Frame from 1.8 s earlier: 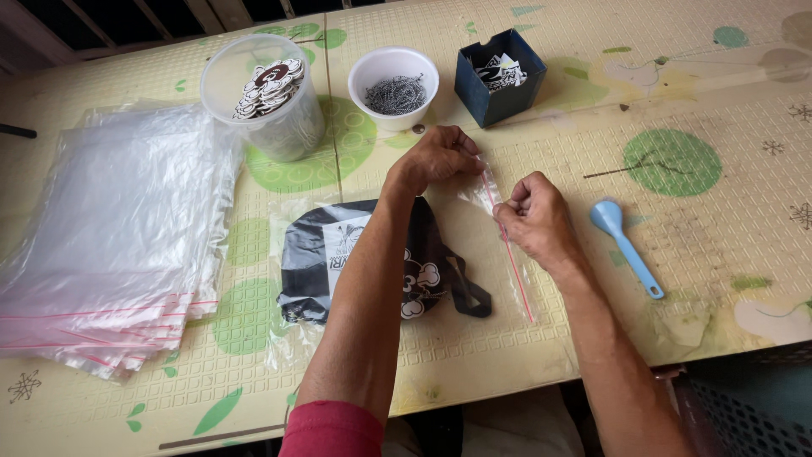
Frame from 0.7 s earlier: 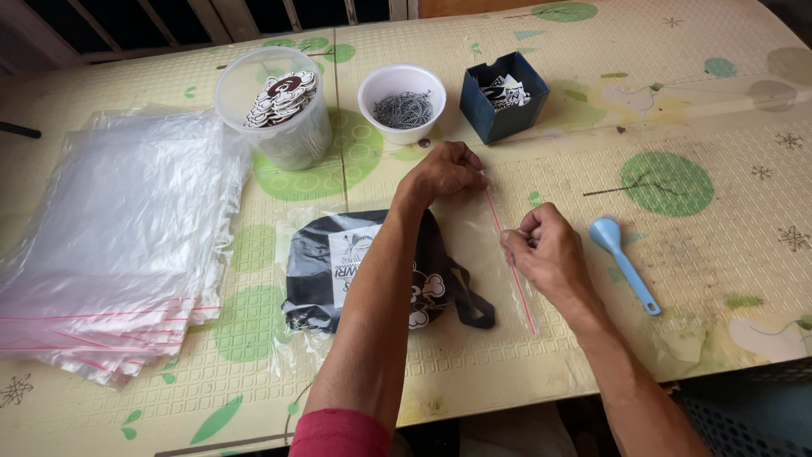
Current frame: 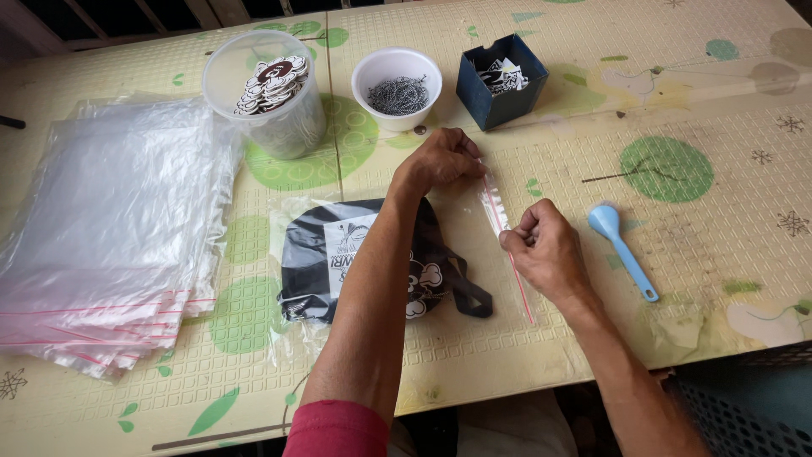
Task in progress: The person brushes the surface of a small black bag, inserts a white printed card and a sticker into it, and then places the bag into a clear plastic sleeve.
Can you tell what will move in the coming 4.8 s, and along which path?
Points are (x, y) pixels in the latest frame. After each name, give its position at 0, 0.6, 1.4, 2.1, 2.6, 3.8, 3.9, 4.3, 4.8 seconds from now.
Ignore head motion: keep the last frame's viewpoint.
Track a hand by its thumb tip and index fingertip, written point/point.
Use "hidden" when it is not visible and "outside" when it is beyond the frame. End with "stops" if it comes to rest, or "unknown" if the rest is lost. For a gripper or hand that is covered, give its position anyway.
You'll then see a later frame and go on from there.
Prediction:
right hand: (509, 234)/(527, 228) (517, 240)/(533, 236) (522, 257)/(537, 250) (528, 267)/(546, 263) (532, 278)/(546, 270) (530, 288)/(547, 283) (529, 291)/(547, 286) (533, 293)/(550, 286) (537, 299)/(555, 292)

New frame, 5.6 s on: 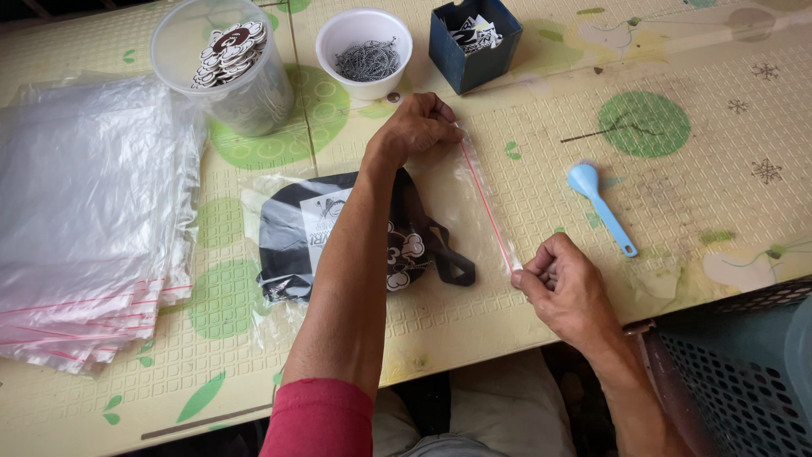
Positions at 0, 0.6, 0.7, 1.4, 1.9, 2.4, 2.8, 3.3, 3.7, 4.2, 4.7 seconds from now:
left hand: (465, 140)/(457, 122) (463, 129)/(462, 119) (460, 129)/(460, 116) (459, 131)/(460, 121) (460, 132)/(459, 123) (459, 130)/(461, 123) (460, 131)/(461, 123) (460, 133)/(461, 126) (446, 130)/(458, 130) (457, 135)/(452, 124) (351, 136)/(322, 130)
right hand: (525, 275)/(540, 266) (501, 147)/(510, 146) (487, 127)/(496, 123) (458, 132)/(474, 127) (476, 167)/(487, 160) (490, 210)/(499, 202) (503, 245)/(517, 237) (519, 283)/(531, 278) (518, 282)/(534, 282) (518, 279)/(536, 291) (483, 224)/(511, 204)

